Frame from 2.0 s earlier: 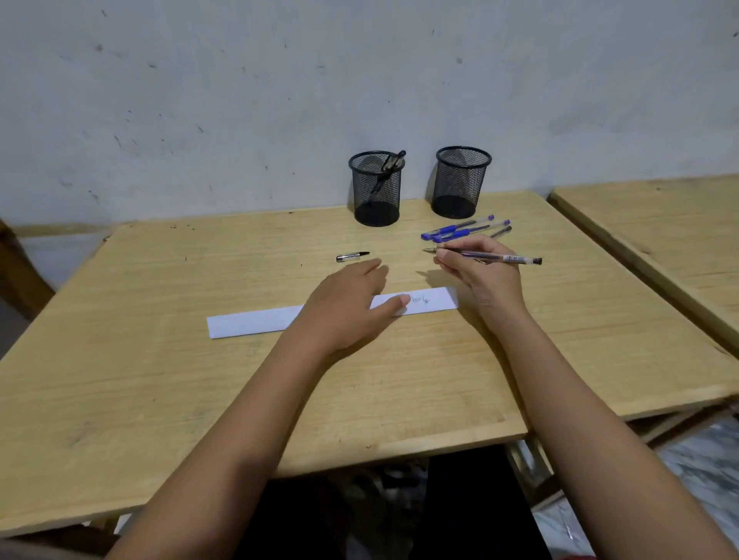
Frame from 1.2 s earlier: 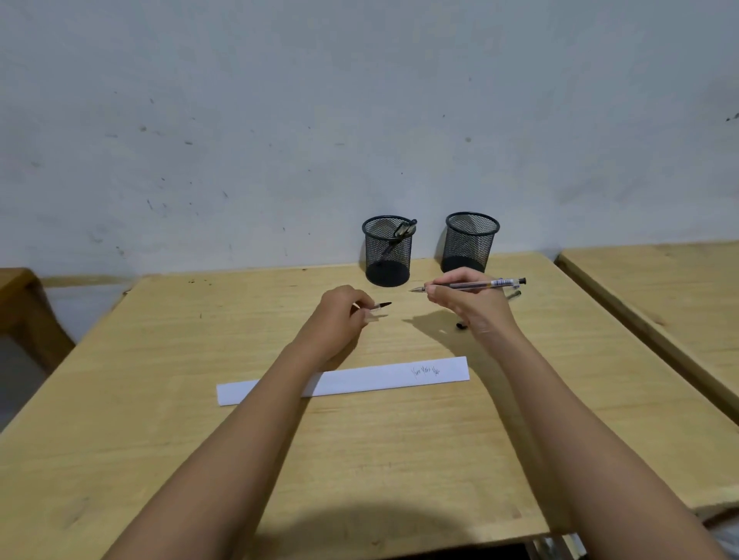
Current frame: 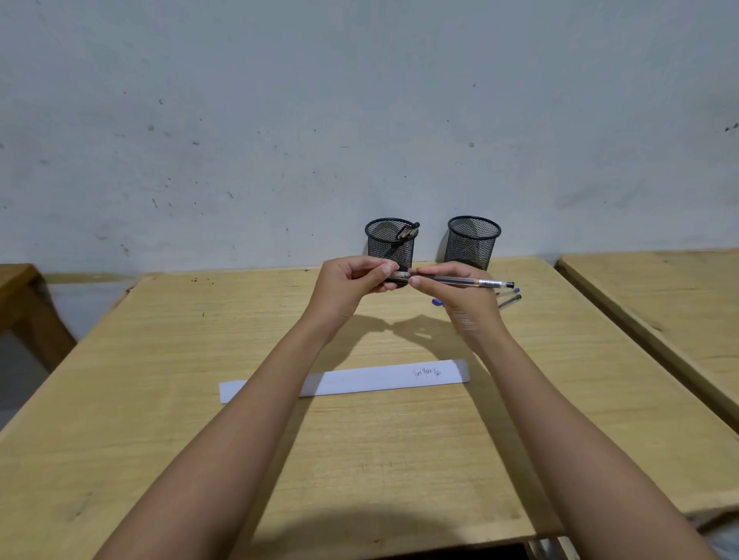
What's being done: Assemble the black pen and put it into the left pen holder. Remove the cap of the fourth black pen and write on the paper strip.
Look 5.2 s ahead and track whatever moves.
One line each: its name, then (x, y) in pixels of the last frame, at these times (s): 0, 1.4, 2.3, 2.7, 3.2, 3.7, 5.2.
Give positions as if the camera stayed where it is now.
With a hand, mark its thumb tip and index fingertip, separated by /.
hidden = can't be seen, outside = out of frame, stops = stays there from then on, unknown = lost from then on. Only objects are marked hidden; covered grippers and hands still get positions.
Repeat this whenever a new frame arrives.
black pen: (453, 281) (417, 220) (405, 240) (405, 240) (405, 240) (405, 240) hidden
black pen cap: (394, 277) (429, 204) (417, 225) (417, 225) (417, 225) (417, 225) hidden
black pen: (502, 304) (502, 304) (479, 309) (463, 302) (440, 297) (438, 281) (515, 316)
black pen cap: (465, 327) (465, 327) (456, 322) (436, 306) (396, 294) (393, 290) (386, 319)
left hand: (387, 270)/(394, 266) (399, 251)/(385, 230) (394, 313)/(376, 291) (391, 307)/(377, 306) (408, 297)/(411, 287) (392, 292)/(399, 282) (402, 315)/(402, 303)
right hand: (410, 284)/(419, 272) (409, 224)/(408, 221) (485, 317)/(474, 312) (468, 311)/(459, 304) (439, 302)/(433, 296) (437, 278)/(437, 276) (465, 310)/(472, 307)

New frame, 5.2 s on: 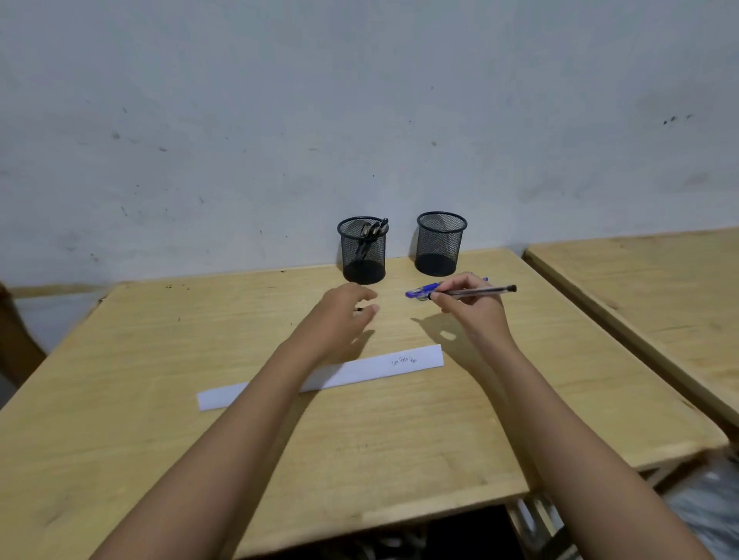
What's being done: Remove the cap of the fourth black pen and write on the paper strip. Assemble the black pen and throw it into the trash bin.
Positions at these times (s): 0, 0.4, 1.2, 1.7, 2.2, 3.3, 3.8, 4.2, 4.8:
black pen: (468, 292) (464, 330) (464, 330) (466, 330) (467, 330) (437, 287) (455, 268) (461, 260) (536, 228)
black pen cap: (359, 309) (352, 311) (352, 311) (352, 311) (352, 311) (360, 298) (392, 268) (410, 259) (481, 250)
left hand: (374, 305)/(374, 294) (404, 359)/(400, 332) (403, 358)/(401, 329) (403, 358)/(401, 330) (404, 356)/(402, 329) (352, 301)/(358, 303) (382, 271)/(388, 265) (404, 259)/(412, 258) (482, 247)/(489, 251)
right hand: (432, 296)/(439, 293) (423, 330)/(440, 329) (426, 339)/(439, 340) (429, 339)/(441, 340) (431, 338)/(445, 340) (416, 288)/(415, 286) (433, 268)/(429, 264) (438, 260)/(437, 254) (512, 235)/(511, 236)

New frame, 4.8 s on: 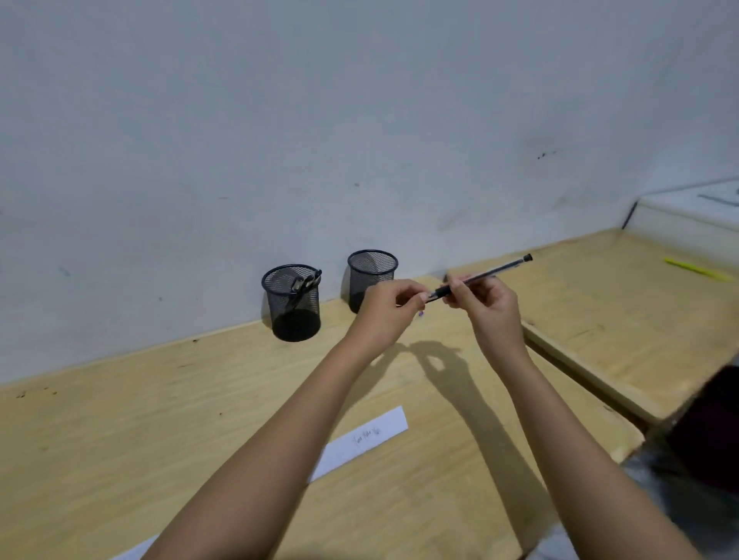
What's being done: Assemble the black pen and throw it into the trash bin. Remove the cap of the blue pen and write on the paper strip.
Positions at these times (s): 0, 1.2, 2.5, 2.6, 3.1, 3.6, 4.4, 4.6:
black pen: (476, 277) outside hidden hidden hidden hidden hidden hidden
blue pen: (384, 330) (384, 330) (384, 330) (384, 330) (384, 330) (369, 342) (343, 354) (340, 340)
blue pen cap: (366, 341) (366, 341) (366, 341) (366, 341) (366, 341) (352, 349) (301, 363) (294, 360)
left hand: (423, 296)/(431, 299) (600, 421)/(588, 391) (490, 356)/(469, 326) (441, 346)/(424, 319) (305, 368)/(292, 359) (299, 375)/(283, 385) (296, 369)/(300, 353) (297, 365)/(293, 352)
right hand: (451, 282)/(451, 283) outside (668, 435)/(669, 413) (592, 381)/(596, 359) (393, 336)/(382, 330) (372, 342)/(370, 342) (352, 359)/(352, 345) (349, 336)/(351, 327)

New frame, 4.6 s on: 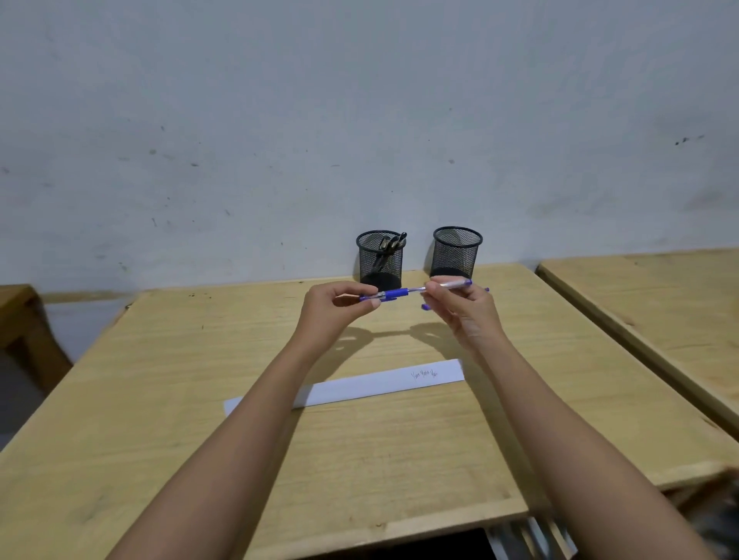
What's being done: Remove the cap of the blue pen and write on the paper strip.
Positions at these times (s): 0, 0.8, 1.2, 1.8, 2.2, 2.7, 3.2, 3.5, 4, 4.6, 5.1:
blue pen: (418, 290) (465, 276) (449, 299) (477, 313) (471, 321) (469, 334) (471, 327) (469, 327) (472, 324) (476, 324) (486, 312)
blue pen cap: (376, 297) (318, 308) (351, 330) stops
left hand: (378, 302)/(377, 291) (315, 311)/(317, 303) (350, 324)/(351, 325) (427, 358)/(426, 341) (412, 356)/(412, 334) (409, 358)/(411, 332) (411, 357)/(412, 331) (412, 358)/(413, 331) (412, 359)/(413, 331) (411, 357)/(412, 330) (399, 326)/(393, 310)
right hand: (427, 288)/(430, 281) (454, 274)/(457, 271) (431, 300)/(446, 295) (441, 318)/(449, 310) (425, 327)/(443, 321) (426, 343)/(444, 340) (431, 344)/(449, 339) (430, 344)/(446, 340) (433, 344)/(450, 340) (434, 341)/(452, 339) (452, 309)/(459, 305)

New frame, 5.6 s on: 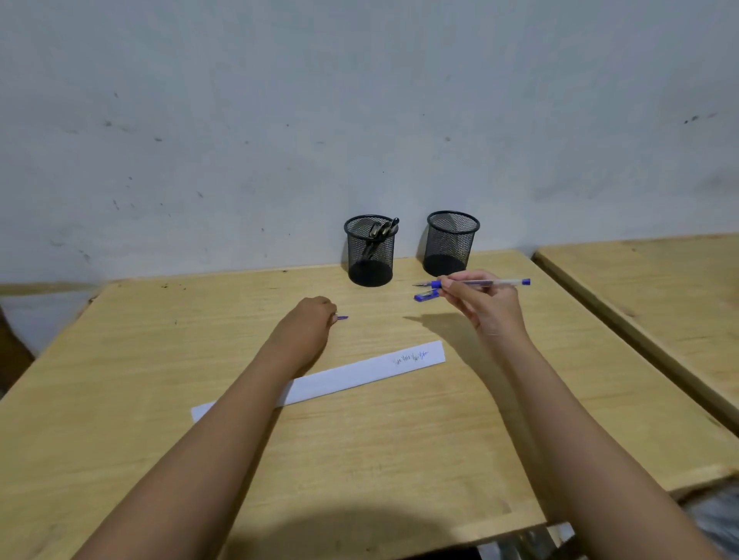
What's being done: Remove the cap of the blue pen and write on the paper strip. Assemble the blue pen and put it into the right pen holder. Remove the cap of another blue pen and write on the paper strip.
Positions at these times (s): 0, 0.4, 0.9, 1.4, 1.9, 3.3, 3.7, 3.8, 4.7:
blue pen: (473, 283) (447, 281) (452, 278) (467, 264) (450, 270) (463, 234) stops
blue pen cap: (338, 318) (367, 299) (388, 291) (409, 280) (428, 234) (483, 221) stops
blue pen: (442, 292) (442, 292) (442, 292) (442, 292) (442, 292) (442, 292) (448, 289) (448, 288) (410, 264)
blue pen cap: (426, 297) (426, 297) (426, 297) (426, 297) (426, 297) (426, 297) (426, 295) (426, 295) (367, 267)
left hand: (330, 314)/(326, 327) (371, 305)/(373, 297) (393, 292)/(389, 280) (405, 283)/(405, 271) (434, 238)/(432, 220) (449, 273)/(431, 253) (421, 313)/(401, 311) (421, 312)/(402, 311) (369, 276)/(376, 259)
right hand: (444, 284)/(451, 279) (417, 286)/(425, 281) (417, 287)/(427, 280) (431, 276)/(438, 266) (453, 300)/(451, 287) (479, 252)/(483, 241) (448, 289)/(438, 285) (448, 289)/(439, 285) (427, 272)/(429, 260)

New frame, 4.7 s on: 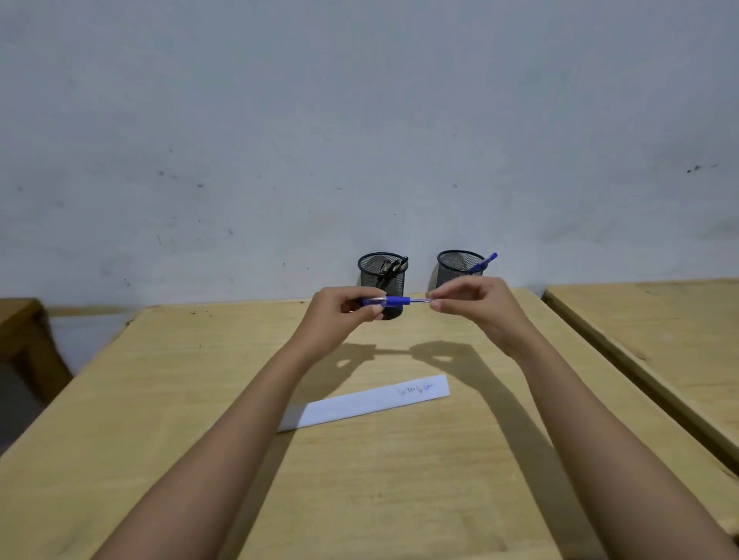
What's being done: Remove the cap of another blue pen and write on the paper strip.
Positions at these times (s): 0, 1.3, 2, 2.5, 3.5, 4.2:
blue pen: (416, 300) (534, 269) (473, 323) (479, 356) (470, 351) (472, 349)
blue pen cap: (376, 301) (300, 310) (370, 352) stops
left hand: (378, 310)/(385, 294) (302, 310)/(308, 302) (374, 340)/(375, 338) (422, 403)/(417, 366) stops
right hand: (433, 308)/(434, 297) (543, 259)/(534, 260) (458, 318)/(450, 317) (435, 362)/(448, 357) (432, 369)/(450, 368) (436, 369)/(455, 366)

